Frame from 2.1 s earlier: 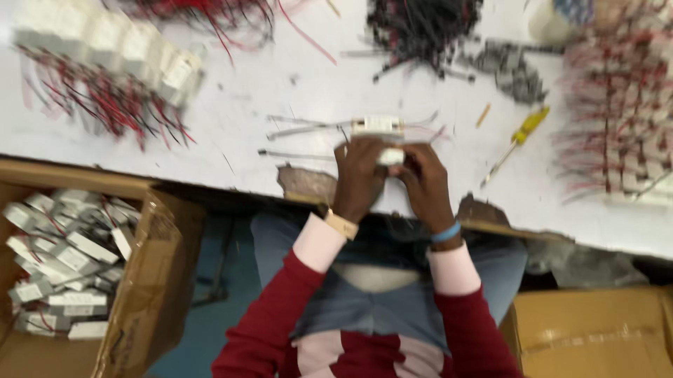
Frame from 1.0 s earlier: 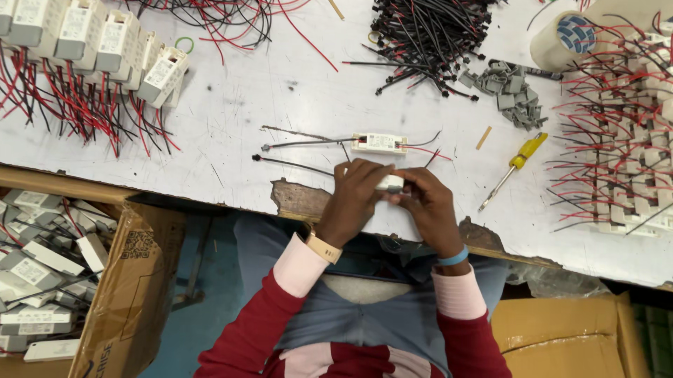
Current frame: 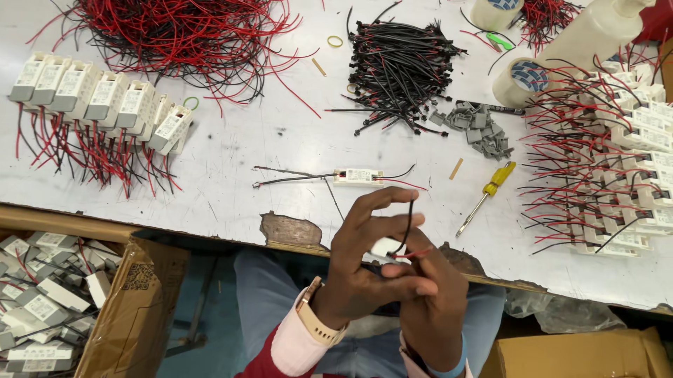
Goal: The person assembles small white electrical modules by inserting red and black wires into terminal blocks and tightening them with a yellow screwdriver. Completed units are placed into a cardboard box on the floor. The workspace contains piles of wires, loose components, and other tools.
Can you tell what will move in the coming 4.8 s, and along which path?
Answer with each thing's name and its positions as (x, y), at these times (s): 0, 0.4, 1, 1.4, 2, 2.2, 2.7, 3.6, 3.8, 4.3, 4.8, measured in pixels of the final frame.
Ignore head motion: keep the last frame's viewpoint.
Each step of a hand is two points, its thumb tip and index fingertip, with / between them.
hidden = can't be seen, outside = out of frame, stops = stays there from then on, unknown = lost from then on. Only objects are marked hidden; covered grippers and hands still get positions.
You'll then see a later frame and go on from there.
white module with wires: (385, 252) (382, 274) (346, 222) (335, 219) (365, 208) (363, 212) (364, 211) (368, 210) (369, 210) stops
gray plastic end cap: hidden hidden hidden hidden (427, 189) (392, 208) (383, 210) (382, 209) (383, 208) (381, 210) (375, 207)
left hand: (434, 297)/(415, 224) (439, 296)/(414, 251) (363, 230)/(356, 206) (339, 219)/(321, 198) (369, 227)/(367, 203) (375, 229)/(375, 202) (376, 225)/(373, 194) (381, 221)/(378, 197) (379, 222)/(376, 195) (381, 223)/(378, 195) (372, 216)/(372, 201)
right hand: (405, 259)/(401, 233) (404, 268)/(400, 252) (422, 195)/(416, 187) (456, 133)/(473, 129) (420, 195)/(420, 182) (391, 209)/(394, 196) (382, 208)/(382, 198) (383, 219)/(383, 198) (385, 218)/(385, 198) (385, 218)/(385, 197) (381, 221)/(381, 201)

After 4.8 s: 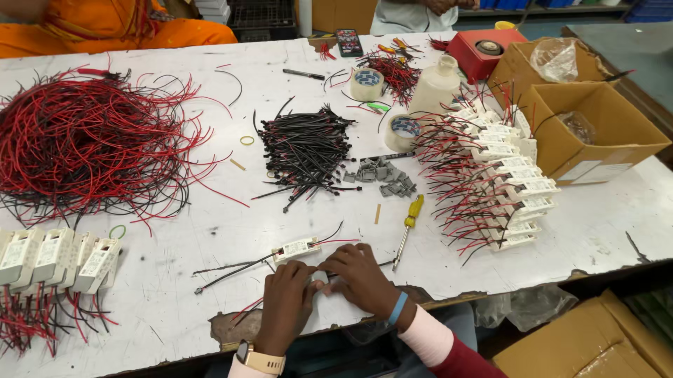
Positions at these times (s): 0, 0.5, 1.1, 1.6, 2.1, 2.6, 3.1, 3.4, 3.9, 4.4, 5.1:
white module with wires: (318, 277) (311, 279) (303, 274) (306, 275) (311, 274) (311, 278) (314, 276) (311, 279) (313, 282) (308, 287) outside
left hand: (319, 286)/(316, 271) (314, 290)/(312, 266) (327, 283)/(314, 259) (314, 290)/(312, 261) (319, 283)/(313, 262) (315, 286)/(310, 265) (306, 286)/(314, 259) (323, 295)/(313, 262) (322, 294)/(313, 268) (314, 300)/(306, 277) outside
right hand: (328, 288)/(322, 269) (325, 289)/(323, 272) (327, 276)/(327, 267) (322, 278)/(326, 272) (316, 283)/(317, 258) (316, 284)/(319, 271) (318, 289)/(313, 261) (318, 289)/(315, 265) (317, 290)/(314, 270) (316, 290)/(311, 276) (319, 276)/(321, 269)

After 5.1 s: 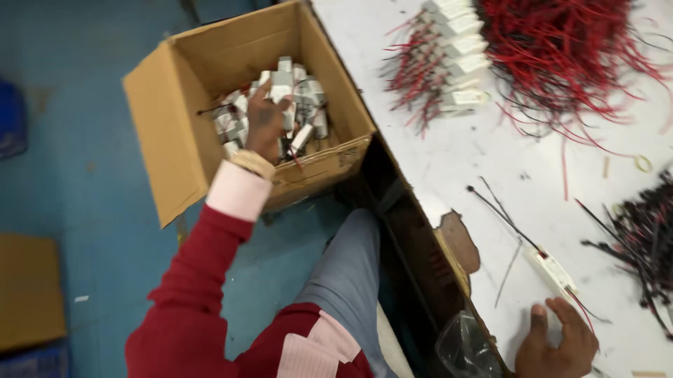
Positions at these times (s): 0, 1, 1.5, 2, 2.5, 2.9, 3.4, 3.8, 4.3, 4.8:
white module with wires: (551, 272) (551, 272) (551, 272) (540, 280) (532, 289) (538, 295) (530, 289) (530, 280) (533, 281) (536, 297)
gray plastic end cap: hidden hidden hidden hidden hidden outside (545, 276) (548, 280) (552, 284) (556, 289)
left hand: (292, 97)/(279, 78) (333, 99)/(332, 95) (527, 239)/(544, 224) (534, 274)/(556, 264) (524, 284)/(556, 266) (544, 266)/(559, 267) (531, 262)/(553, 259) (541, 265)/(559, 264) (537, 254)/(550, 253) (555, 295)/(558, 285)
right hand: (535, 308)/(545, 309) (515, 309)/(524, 306) (525, 306)/(532, 304) (639, 321)/(645, 319) outside outside (531, 279)/(550, 268) (535, 279)/(550, 273) (540, 281)/(556, 272) (551, 290)/(590, 287)

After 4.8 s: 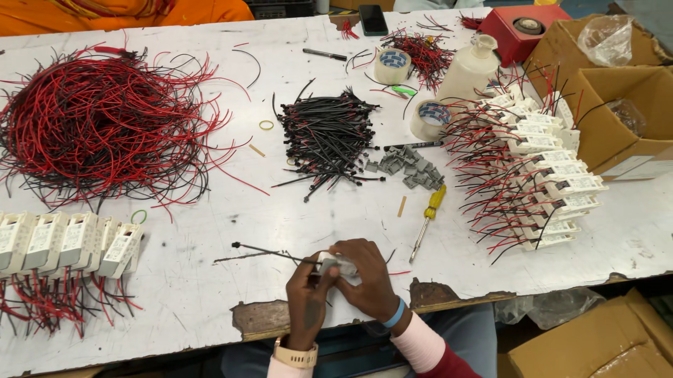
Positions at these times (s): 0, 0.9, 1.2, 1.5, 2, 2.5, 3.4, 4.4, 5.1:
white module with wires: (340, 266) (327, 270) (337, 299) (359, 320) (358, 315) (353, 335) (301, 264) (334, 264) (323, 271)
gray plastic end cap: (330, 267) (326, 276) (341, 307) (367, 328) (362, 338) (357, 348) (299, 245) (348, 262) hidden
gray plastic end cap: hidden hidden hidden hidden hidden hidden hidden (369, 211) (316, 266)
left hand: (336, 266)/(331, 253) (323, 279)/(313, 267) (376, 328)/(330, 260) (407, 336)/(341, 269) (391, 321)/(367, 302) (395, 340)/(356, 302) (305, 275)/(289, 253) (323, 269)/(322, 247) (297, 285)/(294, 280)
right hand: (329, 275)/(331, 251) (326, 279)/(322, 253) (354, 304)/(340, 278) (363, 324)/(352, 285) (370, 310)/(353, 297) (366, 327)/(358, 307) (378, 197)/(375, 189) (358, 229)/(361, 212) (315, 281)/(311, 262)

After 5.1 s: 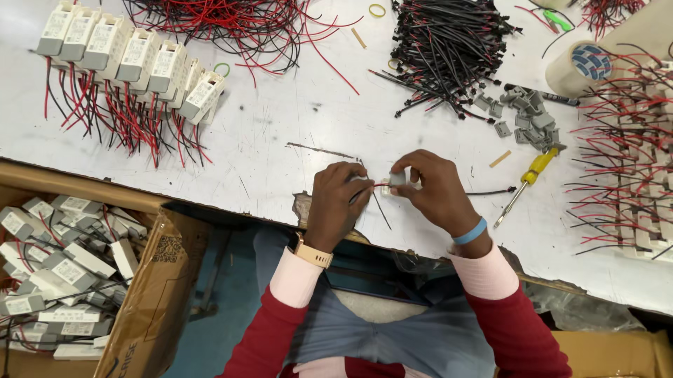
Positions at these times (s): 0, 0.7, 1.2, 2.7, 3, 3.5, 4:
white module with wires: (400, 187) (402, 198) (397, 201) (403, 208) (400, 208) (409, 214) (434, 230)
gray plastic end cap: (397, 178) (392, 194) (386, 196) (391, 203) (403, 216) (416, 223) (447, 235)
left hand: (372, 191)/(370, 184) (372, 201)/(374, 189) (370, 203)/(373, 193) (392, 215)/(388, 193) (404, 224)/(407, 187) (402, 227)/(421, 186) (477, 242)/(462, 204)
right hand: (390, 194)/(394, 173) (383, 205)/(388, 185) (376, 207)/(382, 189) (397, 214)/(404, 199) (394, 233)/(412, 190) (403, 225)/(402, 188) (449, 230)/(432, 196)

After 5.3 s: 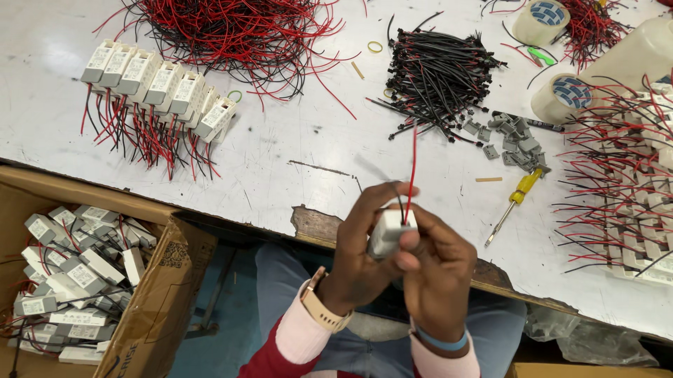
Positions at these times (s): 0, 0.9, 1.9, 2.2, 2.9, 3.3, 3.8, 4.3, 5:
white module with wires: (391, 231) outside hidden hidden hidden hidden hidden hidden hidden
pair of white and gray modules: (216, 119) (216, 119) (216, 119) (216, 119) (202, 110) (196, 108) (219, 113) (389, 182) (392, 190)
left hand: (413, 257)/(405, 192) outside (94, 279)/(44, 276) (101, 279)/(76, 272) (245, 123)/(233, 109) (226, 124)/(213, 106) (253, 129)/(235, 110) (390, 178)/(372, 147) (394, 202)/(372, 186)
right hand: (414, 233)/(407, 206) (416, 206)/(417, 202) (416, 192)/(419, 186) (417, 192)/(420, 189) (400, 205)/(400, 198) (400, 203)/(400, 196) (402, 203)/(402, 195) (391, 213)/(407, 180) (418, 155)/(418, 143)

